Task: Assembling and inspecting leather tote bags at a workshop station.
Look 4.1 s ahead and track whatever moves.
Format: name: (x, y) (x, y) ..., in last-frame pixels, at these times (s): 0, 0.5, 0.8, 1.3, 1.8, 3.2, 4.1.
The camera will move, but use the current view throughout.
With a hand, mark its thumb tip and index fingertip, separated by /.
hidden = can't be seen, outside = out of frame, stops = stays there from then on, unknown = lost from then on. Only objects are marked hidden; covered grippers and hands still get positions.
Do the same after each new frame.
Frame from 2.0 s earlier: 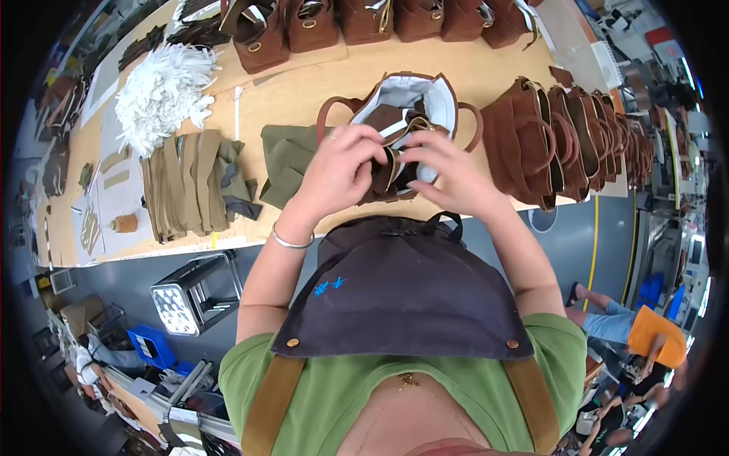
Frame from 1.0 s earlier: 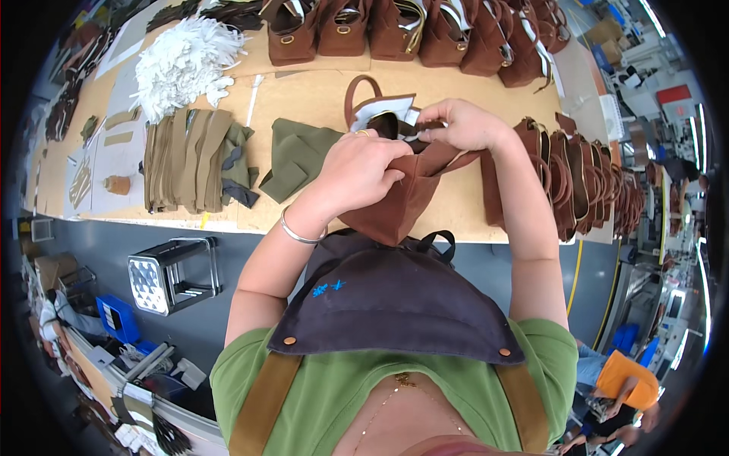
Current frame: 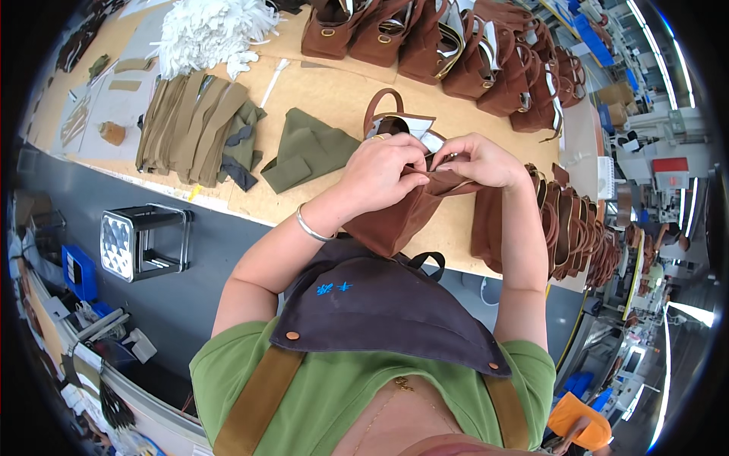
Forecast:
left hand: (426, 180)/(417, 173) (427, 182)/(414, 177) (425, 181)/(412, 178) (424, 180)/(413, 177) (419, 185)/(413, 170) (417, 172)/(408, 165) (413, 165)/(404, 167)
right hand: (441, 171)/(431, 168) (442, 174)/(434, 171) (440, 173)/(431, 172) (444, 184)/(435, 176) (438, 180)/(434, 173) (425, 150)/(421, 150) (428, 158)/(423, 155)

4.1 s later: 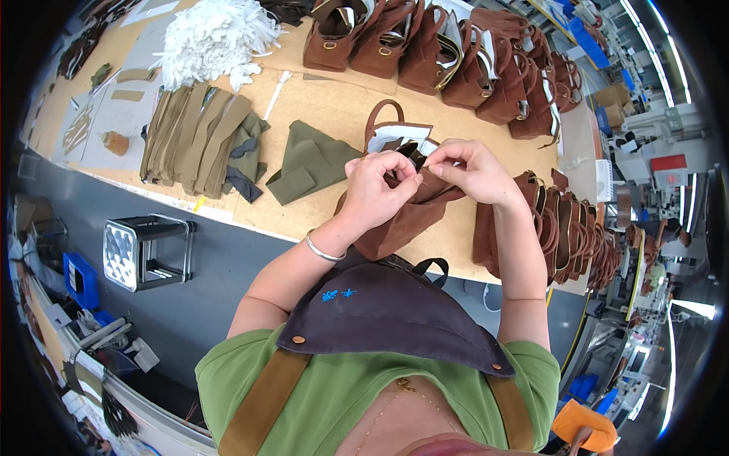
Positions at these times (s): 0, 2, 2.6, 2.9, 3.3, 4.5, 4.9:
brown leather tote bag: (402, 194) (404, 178) (401, 177) (402, 177) (411, 199) stops
left hand: (416, 176)/(407, 178) (363, 224)/(377, 217) (380, 200)/(386, 196) (369, 228)/(379, 224) (402, 188)/(404, 180) (399, 192)/(396, 176) (404, 182)/(401, 171)
right hand: (431, 169)/(426, 167) (448, 221)/(444, 210) (397, 224)/(398, 219) (399, 224)/(401, 219) (425, 193)/(421, 186) (418, 202)/(415, 199) (416, 192)/(418, 193)

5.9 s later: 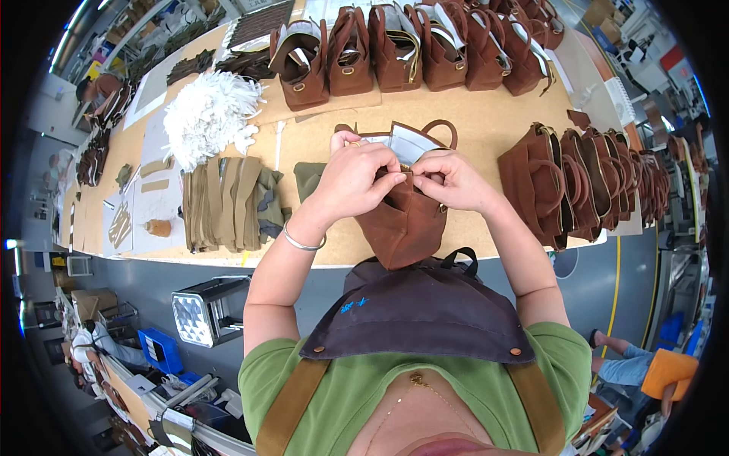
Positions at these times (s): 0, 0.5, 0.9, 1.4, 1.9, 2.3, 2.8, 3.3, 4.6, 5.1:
left hand: (400, 178)/(389, 176) (400, 178)/(387, 177) (401, 175)/(393, 173) (393, 180)/(394, 176) (397, 180)/(398, 176) (398, 181)/(398, 177) (390, 183)/(383, 182) (392, 203)/(386, 194) (385, 191)/(385, 187) (385, 189)/(383, 191)
right hand: (416, 183)/(415, 182) (417, 184)/(417, 183) (415, 185)/(414, 184) (405, 205)/(413, 196) (405, 199)/(414, 195) (405, 192)/(414, 192) (423, 210)/(425, 187) (421, 190)/(415, 185) (430, 190)/(424, 185) (425, 185)/(417, 184)

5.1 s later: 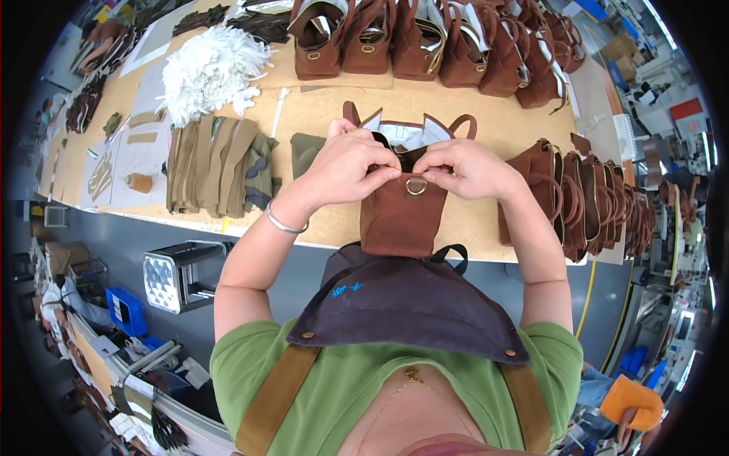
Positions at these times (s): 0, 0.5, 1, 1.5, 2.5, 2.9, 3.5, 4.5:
brown leather tote bag: (404, 190) (407, 188) (426, 171) (427, 169) (432, 170) (419, 184) (418, 200) (414, 204)
left hand: (391, 174)/(389, 176) (356, 156)/(370, 139) (373, 228)/(390, 198) (399, 198)/(407, 196) (426, 215)/(434, 196) (428, 194)/(430, 191) (428, 186)/(429, 182) (436, 187)/(427, 180)
right hand: (432, 178)/(424, 176) (430, 191)/(433, 181) (459, 179)/(457, 158) (436, 197)/(428, 183) (445, 198)/(447, 193) (449, 174)/(447, 168) (446, 165)/(444, 159) (459, 178)/(445, 172)

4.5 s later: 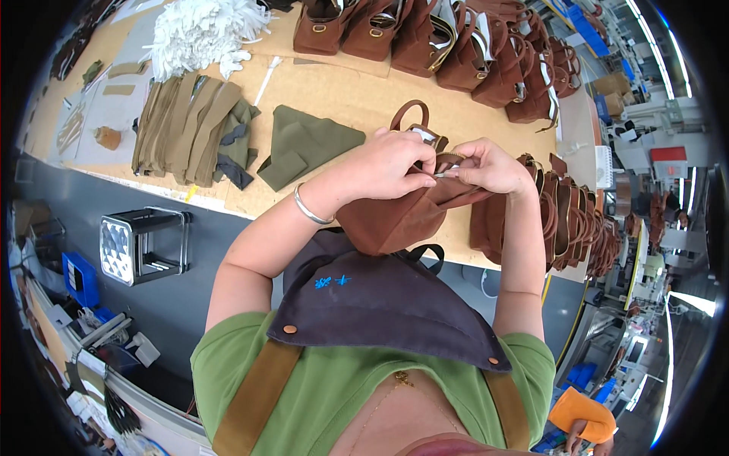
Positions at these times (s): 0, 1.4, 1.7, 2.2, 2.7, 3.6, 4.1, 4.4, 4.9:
left hand: (428, 182)/(420, 174) (428, 184)/(416, 179) (428, 182)/(416, 178) (427, 186)/(421, 172) (435, 185)/(426, 175) (432, 157)/(431, 147) (426, 158)/(429, 150) (423, 158)/(426, 150) (423, 162)/(422, 152)
right hand: (451, 177)/(437, 169) (451, 174)/(436, 171) (450, 176)/(438, 171) (445, 186)/(434, 173) (447, 178)/(438, 170) (448, 167)/(452, 161) (441, 165)/(445, 159) (438, 164)/(442, 159) (436, 162)/(441, 158)

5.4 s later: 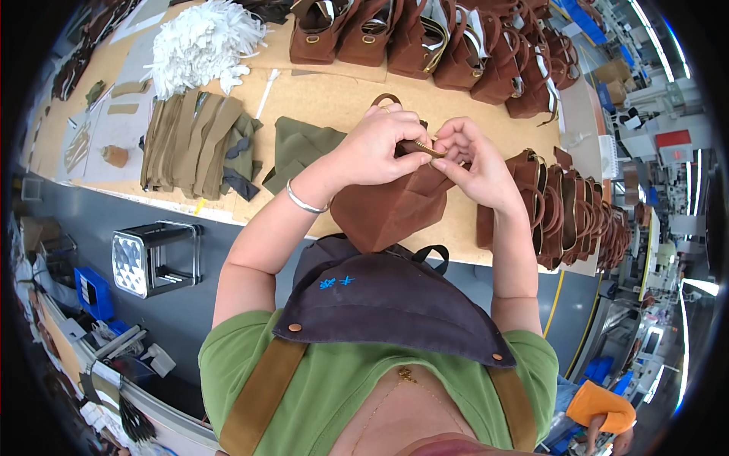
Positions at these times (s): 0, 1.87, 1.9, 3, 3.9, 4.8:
brown leather tote bag: (392, 190) (400, 168) (402, 166) (406, 153) (422, 185) (400, 171)
left hand: (425, 162)/(417, 148) (365, 158)/(375, 160) (367, 169)/(375, 170) (382, 206)/(388, 195) (406, 179)/(403, 164) (388, 176)/(385, 163)
right hand: (435, 164)/(438, 138) (457, 185)/(446, 166) (456, 182)/(445, 166) (406, 196)/(409, 192) (432, 186)/(424, 182) (411, 185)/(402, 179)

